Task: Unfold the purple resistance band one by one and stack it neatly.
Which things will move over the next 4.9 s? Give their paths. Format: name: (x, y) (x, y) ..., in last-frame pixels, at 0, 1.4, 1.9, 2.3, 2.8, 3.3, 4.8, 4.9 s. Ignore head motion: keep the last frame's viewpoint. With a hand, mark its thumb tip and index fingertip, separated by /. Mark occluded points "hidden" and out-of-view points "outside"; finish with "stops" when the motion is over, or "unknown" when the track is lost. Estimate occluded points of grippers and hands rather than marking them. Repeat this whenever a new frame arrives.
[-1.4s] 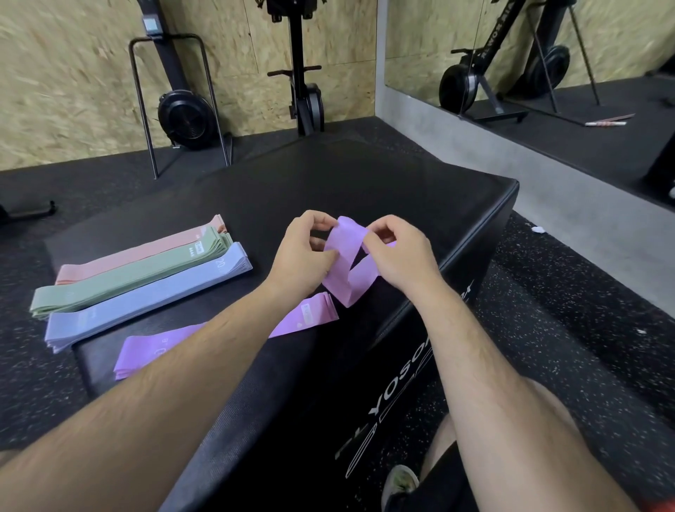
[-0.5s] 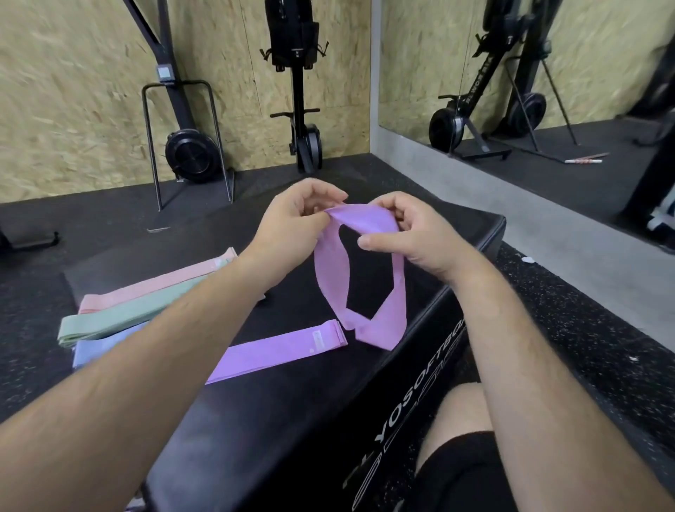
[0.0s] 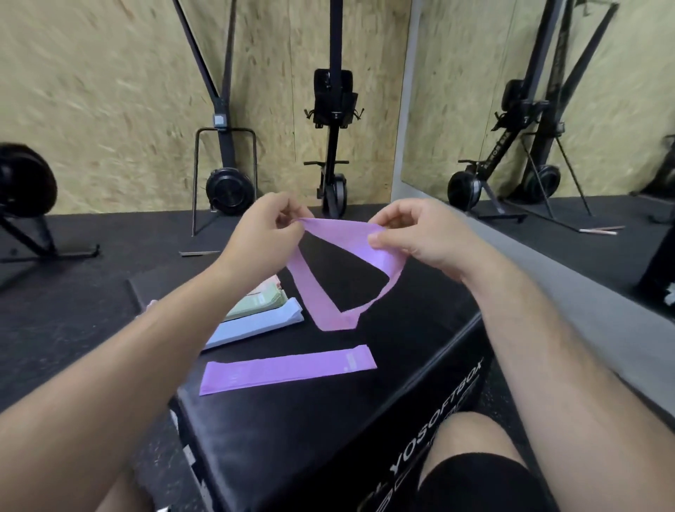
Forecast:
single purple resistance band: (344, 266) (288, 324) (302, 340) (298, 354) (293, 357) (291, 366) hidden hidden
stack of purple resistance bands: (288, 369) (288, 369) (288, 369) (288, 369) (288, 369) (288, 369) (294, 356) (292, 355)
left hand: (293, 223)/(310, 223) (267, 240)/(275, 248) (279, 272)/(273, 276) (236, 321)/(232, 328) (218, 355)/(211, 357) (216, 359)/(209, 361) (288, 371)/(289, 345) (278, 367)/(287, 362)
right hand: (373, 243)/(372, 232) (288, 244)/(286, 246) (270, 289)/(274, 285) (313, 367)/(316, 367) (368, 347)/(367, 331) (367, 351)/(363, 339) (346, 325)/(347, 327) (344, 321)/(345, 323)

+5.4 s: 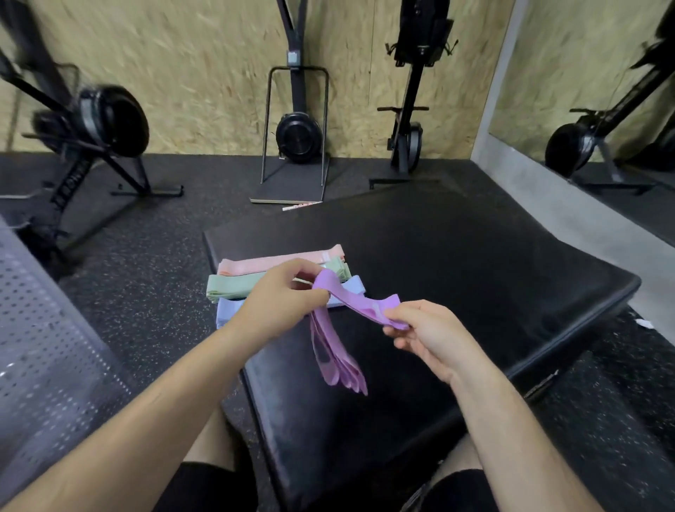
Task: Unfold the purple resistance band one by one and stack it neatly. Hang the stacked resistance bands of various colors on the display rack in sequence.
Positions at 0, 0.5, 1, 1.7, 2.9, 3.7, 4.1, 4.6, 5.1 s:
stack of purple resistance bands: (329, 296) (272, 277) (87, 310) outside outside stops
stack of blue resistance bands: (234, 309) (234, 309) (234, 309) (234, 309) (234, 309) (283, 299) (287, 290) (198, 273) (105, 282)
left hand: (322, 298)/(331, 282) (278, 274)/(277, 258) (69, 327)/(38, 287) outside (233, 334)/(232, 297) (326, 319)/(326, 300) (319, 306)/(291, 273) (217, 281)/(207, 253) (114, 282)/(102, 251)
right hand: (387, 313)/(387, 315) (281, 286)/(286, 264) (106, 280)/(80, 269) outside (249, 315)/(240, 315) (340, 290)/(353, 291) (315, 268)/(323, 258) (213, 213)/(226, 201) (162, 260)/(213, 223)

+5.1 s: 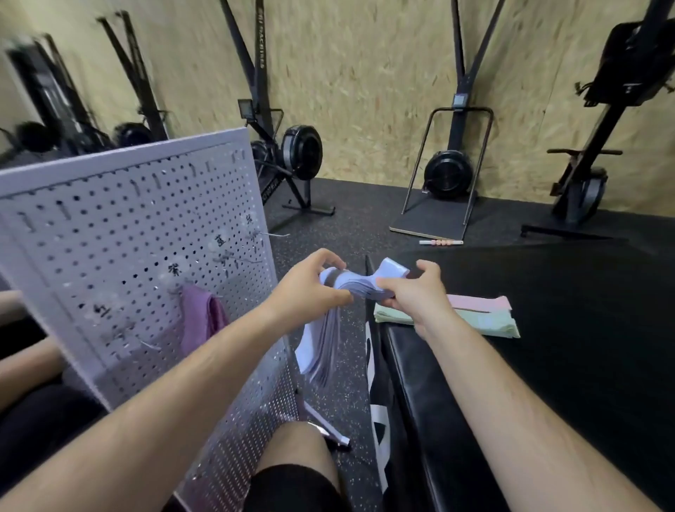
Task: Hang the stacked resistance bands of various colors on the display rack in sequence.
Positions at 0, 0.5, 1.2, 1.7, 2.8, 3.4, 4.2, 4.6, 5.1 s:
stack of blue resistance bands: (340, 290) (286, 279) (251, 269) (245, 286) stops
stack of green resistance bands: (466, 321) (466, 321) (466, 321) (466, 321) (466, 321) (441, 310) (413, 257) (376, 269) (331, 247)
left hand: (350, 293)/(345, 267) (304, 261)/(300, 246) (252, 253)/(248, 239) (237, 240)/(239, 252) (464, 359)/(463, 335) (465, 345)/(465, 321) (431, 285)/(407, 252) (386, 277)/(374, 258) (341, 238)/(323, 243)
right hand: (375, 282)/(410, 258) (307, 277)/(293, 246) (275, 254)/(262, 249) (262, 280)/(253, 255) (489, 359)/(500, 349) (489, 322)/(499, 333) (421, 244)/(433, 235) (417, 217)/(425, 214) (367, 250)/(375, 216)

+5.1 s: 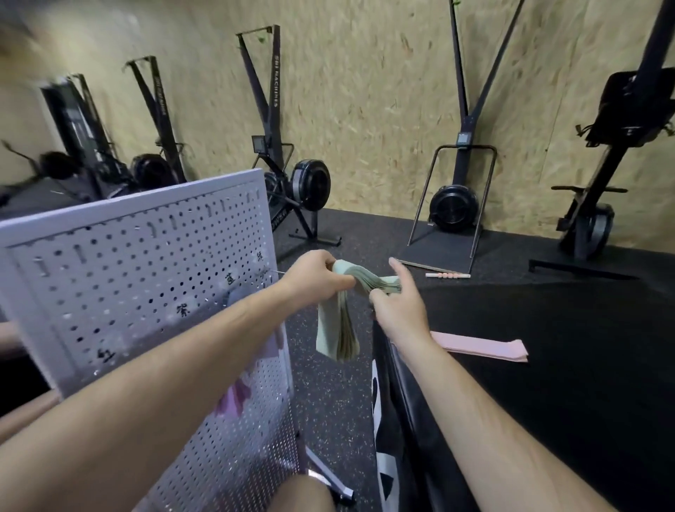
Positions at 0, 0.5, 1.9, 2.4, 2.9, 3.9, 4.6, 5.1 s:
stack of green resistance bands: (344, 290) (301, 274) (290, 296) stops
stack of pink resistance bands: (472, 345) (472, 345) (472, 345) (472, 345) (455, 333) (369, 338) (199, 391) (96, 422)
left hand: (354, 280)/(336, 284) (303, 261)/(287, 266) (445, 371)/(450, 341) (478, 364)/(479, 344) (477, 364)/(472, 341) (370, 352)/(361, 306) (249, 349)/(245, 330) (150, 360)/(150, 350)
right hand: (380, 293)/(388, 258) (320, 269)/(316, 262) (481, 373)/(480, 354) (511, 355)/(533, 365) (504, 344)/(510, 342) (415, 279)/(434, 254) (249, 369)/(239, 321) (183, 353)/(167, 339)

